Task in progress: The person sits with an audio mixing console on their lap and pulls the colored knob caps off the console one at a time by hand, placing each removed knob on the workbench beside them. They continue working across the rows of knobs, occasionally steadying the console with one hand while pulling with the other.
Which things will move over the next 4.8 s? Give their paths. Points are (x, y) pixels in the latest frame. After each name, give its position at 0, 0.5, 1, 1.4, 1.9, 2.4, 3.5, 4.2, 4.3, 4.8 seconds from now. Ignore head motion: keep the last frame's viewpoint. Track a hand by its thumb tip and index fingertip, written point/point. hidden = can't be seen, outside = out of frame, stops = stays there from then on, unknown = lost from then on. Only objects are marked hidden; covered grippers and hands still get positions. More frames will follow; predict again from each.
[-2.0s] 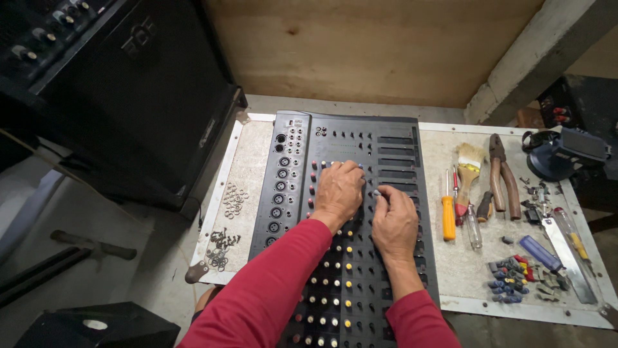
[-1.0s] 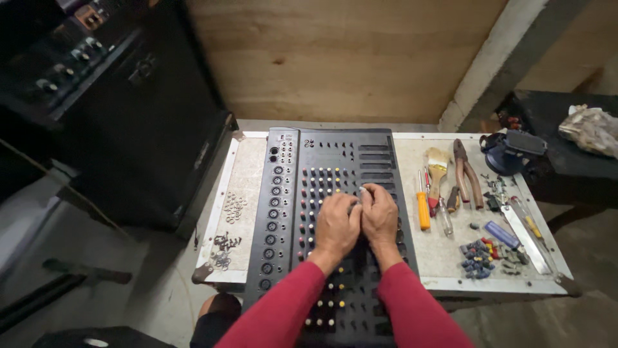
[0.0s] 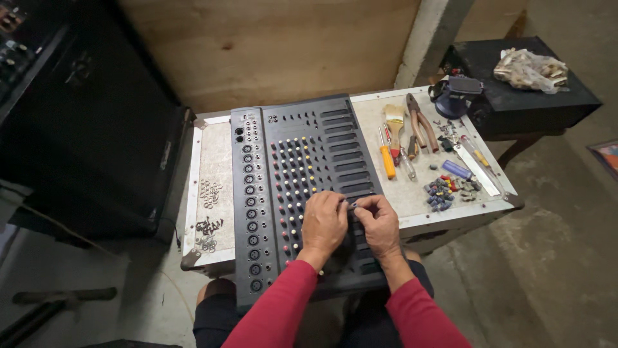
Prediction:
gray-blue knob cap: (352, 207) (349, 202) (350, 202) (348, 202) (348, 202) (345, 202) (348, 204) (349, 201) (355, 200) (457, 209)
right hand: (356, 205)/(359, 200) (350, 208)/(354, 200) (351, 208)/(354, 198) (350, 208)/(352, 199) (350, 209)/(352, 199) (349, 208)/(347, 198) (357, 205)/(354, 199) (355, 202)/(355, 197) (360, 200)/(360, 195) (451, 205)/(457, 203)

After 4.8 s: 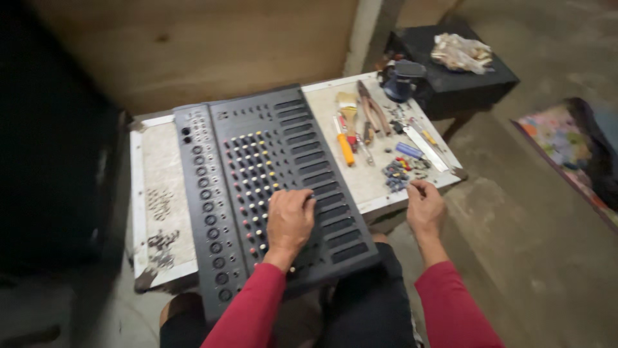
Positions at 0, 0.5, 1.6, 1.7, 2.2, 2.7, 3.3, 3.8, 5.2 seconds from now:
gray-blue knob cap: (413, 186) (403, 192) (395, 188) (387, 188) hidden hidden hidden hidden hidden
right hand: (408, 182)/(413, 179) (399, 190)/(404, 186) (396, 191)/(396, 186) (391, 190)/(391, 183) (382, 188)/(384, 185) (388, 186)/(388, 179) (385, 187)/(392, 178) (321, 196)/(319, 191) (321, 194)/(322, 191)

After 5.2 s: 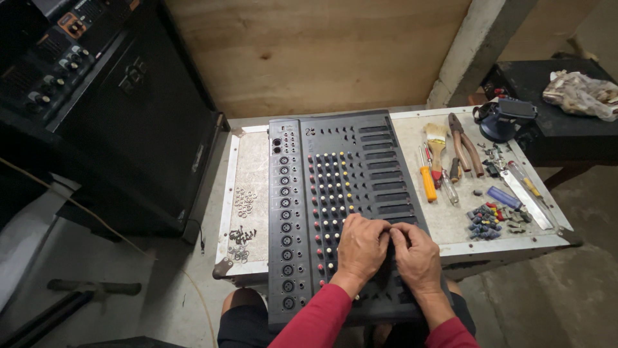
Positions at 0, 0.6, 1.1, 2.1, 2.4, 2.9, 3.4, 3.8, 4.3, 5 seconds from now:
left hand: (388, 232)/(387, 230) (386, 233)/(386, 230) (386, 232)/(386, 230) (386, 236)/(389, 233) (386, 236)/(389, 233) (386, 236)/(388, 233) (386, 234)/(389, 230) (382, 228)/(382, 227) (357, 173)/(352, 165) (359, 178)/(334, 151)
right hand: (395, 229)/(396, 226) (395, 233)/(396, 226) (395, 234)/(393, 224) (485, 214)/(485, 208) (476, 219)/(475, 216) (463, 222)/(466, 220) (392, 201)/(394, 197) (377, 189)/(379, 187) (373, 193)/(375, 193) (370, 173)/(371, 171)

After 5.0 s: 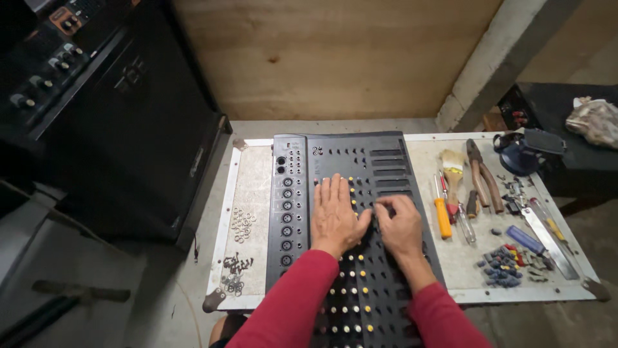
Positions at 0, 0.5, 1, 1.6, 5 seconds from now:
right hand: (379, 204)/(380, 201) (358, 180)/(361, 174) stops

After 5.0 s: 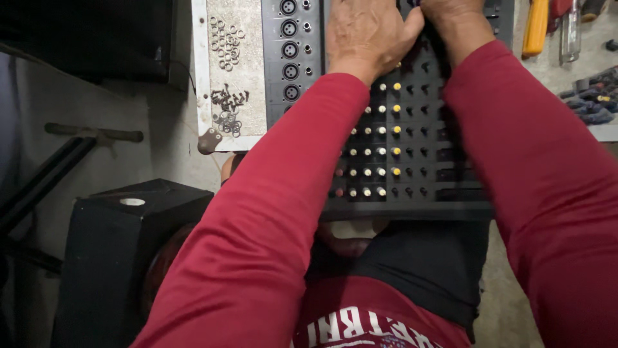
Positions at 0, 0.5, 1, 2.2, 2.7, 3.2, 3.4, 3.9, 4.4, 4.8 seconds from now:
dark gray knob cap: hidden hidden outside (572, 132) hidden hidden hidden hidden hidden hidden

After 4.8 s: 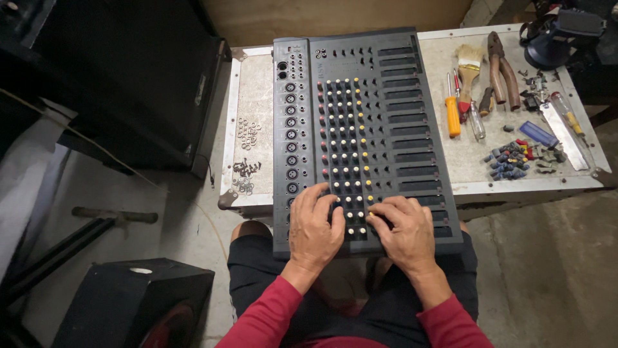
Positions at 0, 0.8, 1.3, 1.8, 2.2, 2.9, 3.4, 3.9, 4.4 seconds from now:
yellow-topped knob cap: (371, 215) (393, 201) (379, 208) (374, 211) (375, 212) (509, 197) (508, 184) hidden hidden
left hand: (338, 209)/(333, 197) (358, 219)/(352, 206) (373, 217)/(371, 202) (372, 215)/(369, 204) (369, 216)/(371, 205) (371, 218)/(370, 209) (371, 218)/(369, 209) (371, 217)/(369, 207) (368, 212)/(361, 195)
right hand: (369, 219)/(373, 212) (390, 203)/(395, 196) (383, 210)/(385, 203) (384, 215)/(379, 207) (380, 218)/(379, 207) (498, 191)/(506, 189) (499, 179)/(508, 175) (494, 179)/(504, 174) (374, 202)/(375, 191)

